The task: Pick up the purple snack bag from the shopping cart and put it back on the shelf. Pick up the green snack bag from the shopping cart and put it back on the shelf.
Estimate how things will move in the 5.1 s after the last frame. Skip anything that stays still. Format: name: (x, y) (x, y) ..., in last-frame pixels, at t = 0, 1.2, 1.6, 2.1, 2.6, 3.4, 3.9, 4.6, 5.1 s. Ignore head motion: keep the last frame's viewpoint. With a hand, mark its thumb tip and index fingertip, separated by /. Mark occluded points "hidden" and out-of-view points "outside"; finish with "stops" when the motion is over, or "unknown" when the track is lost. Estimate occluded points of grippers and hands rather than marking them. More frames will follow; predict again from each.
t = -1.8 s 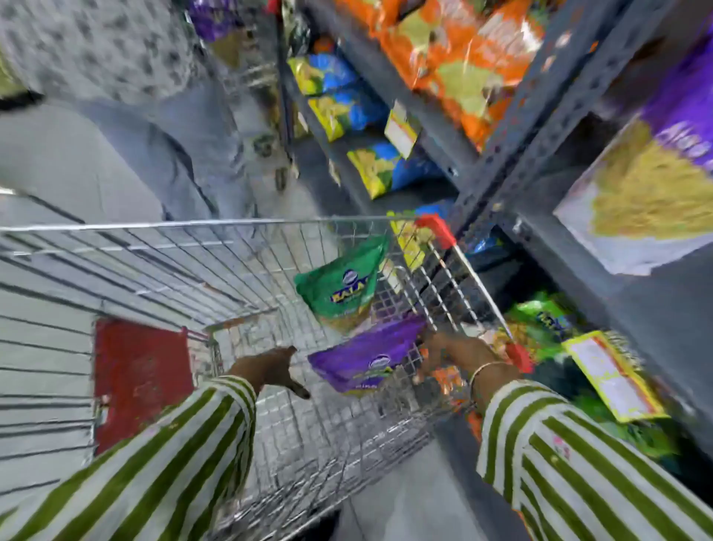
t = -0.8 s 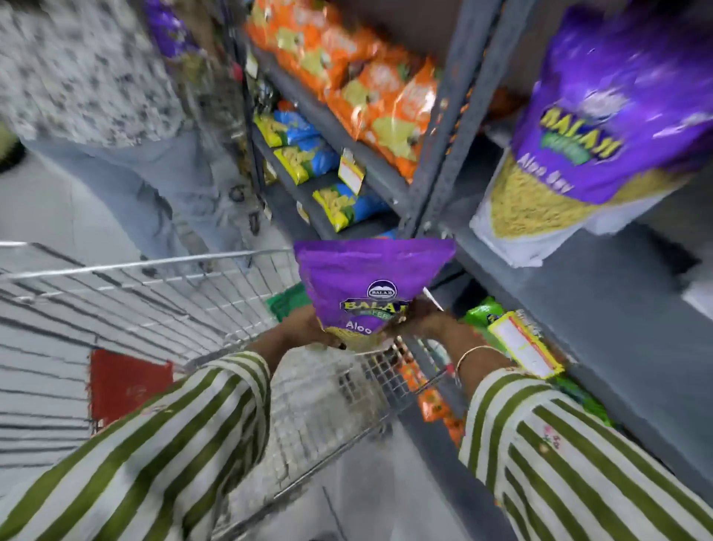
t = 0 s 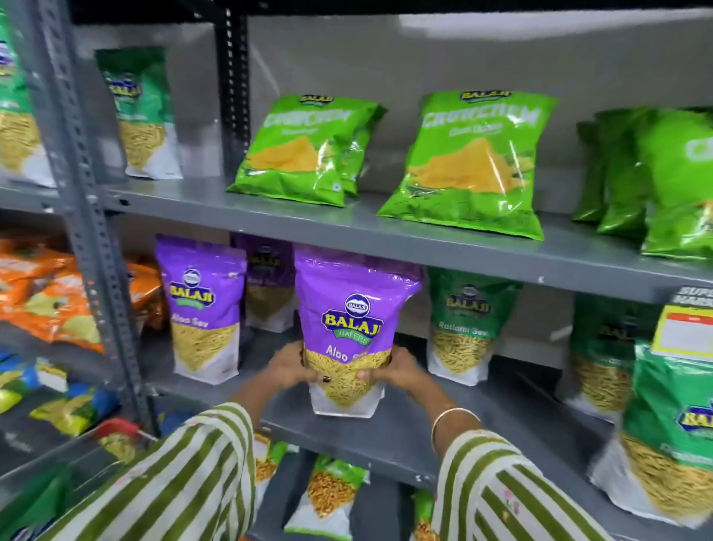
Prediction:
green Balaji Ratlami Sev bag: (33, 508) (33, 508) (33, 508) outside (32, 530) (169, 355) (398, 350) (455, 357) (482, 368)
left hand: (326, 386)/(322, 356) (203, 430)/(177, 422) outside outside outside (165, 413)/(157, 396) (381, 414)/(370, 383) (427, 409)/(420, 388) (459, 422)/(445, 396)
right hand: (358, 384)/(362, 359) (276, 413)/(299, 411) (101, 501)/(113, 468) outside/(94, 528) outside/(82, 537) (185, 415)/(204, 372) (408, 409)/(422, 366) (455, 416)/(471, 383) (485, 428)/(495, 400)

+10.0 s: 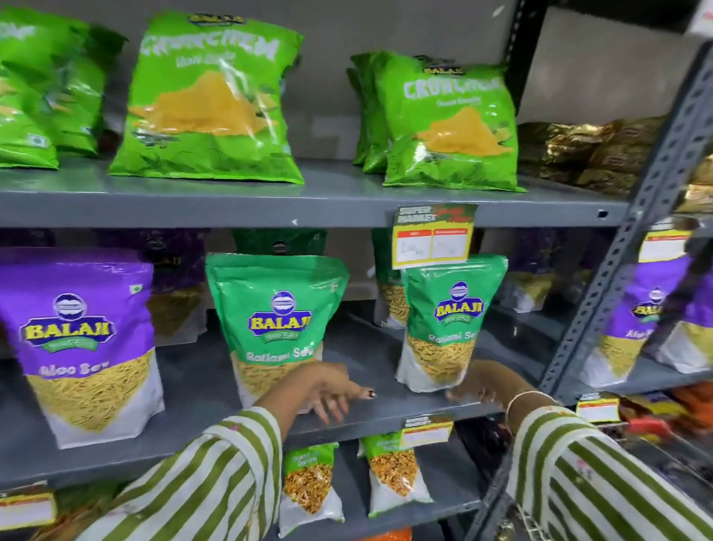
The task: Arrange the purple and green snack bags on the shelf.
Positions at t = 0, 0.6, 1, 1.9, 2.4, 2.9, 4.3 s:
purple Balaji Aloo Sev bag: (80, 348) (80, 348) (80, 348) (80, 348) (80, 348) (94, 342) (135, 335)
green Balaji Ratlami Sev bag: (276, 329) (276, 329) (276, 329) (288, 329) (303, 330) stops
left hand: (368, 396)/(351, 409) (432, 366)/(410, 354) (418, 378)/(389, 360) (275, 400)/(256, 376) (255, 389)/(225, 375) (81, 419)/(65, 407) outside
right hand: (447, 395)/(461, 393) (459, 369)/(468, 350) (459, 392)/(463, 395) (305, 388)/(312, 364) (306, 412)/(326, 414) (114, 411)/(158, 372) outside

